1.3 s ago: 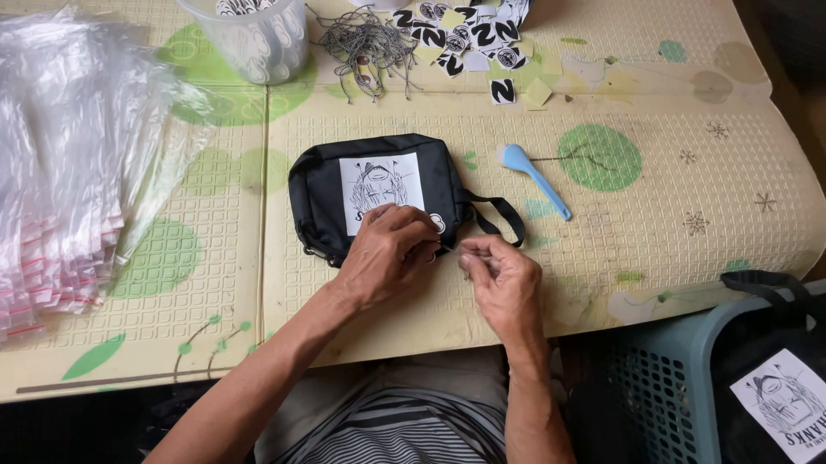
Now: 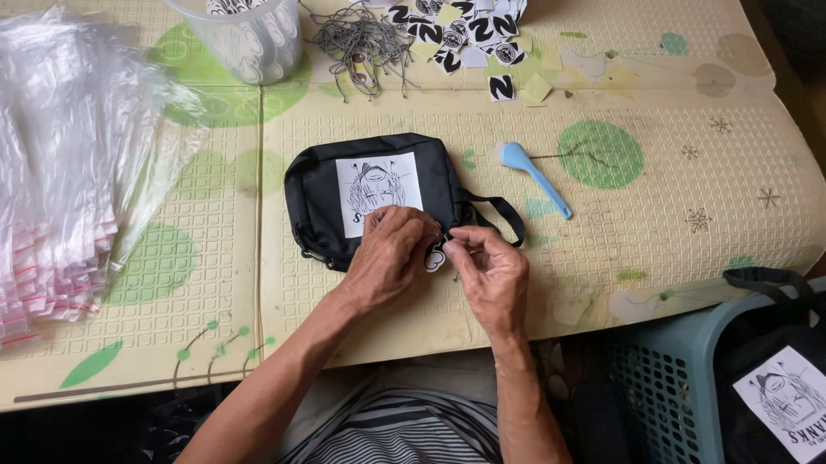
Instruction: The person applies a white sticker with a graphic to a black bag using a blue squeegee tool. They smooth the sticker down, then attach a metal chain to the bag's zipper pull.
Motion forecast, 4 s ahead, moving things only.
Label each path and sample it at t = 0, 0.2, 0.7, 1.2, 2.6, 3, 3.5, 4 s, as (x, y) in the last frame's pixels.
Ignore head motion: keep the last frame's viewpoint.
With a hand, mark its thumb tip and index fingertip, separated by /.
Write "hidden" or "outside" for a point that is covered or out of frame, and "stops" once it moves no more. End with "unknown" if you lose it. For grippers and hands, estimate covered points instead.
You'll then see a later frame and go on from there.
thin metal ball chain: (441, 241) (438, 237) (438, 234) (439, 242) (443, 244) (448, 238) (450, 252) (445, 260)
right hand: (448, 244)/(452, 233) (442, 237)/(448, 226) (445, 233)/(445, 220) (448, 244)/(462, 225) (448, 241)/(451, 240) (459, 234)/(456, 233) (458, 260)/(460, 267) (472, 257)/(463, 274)

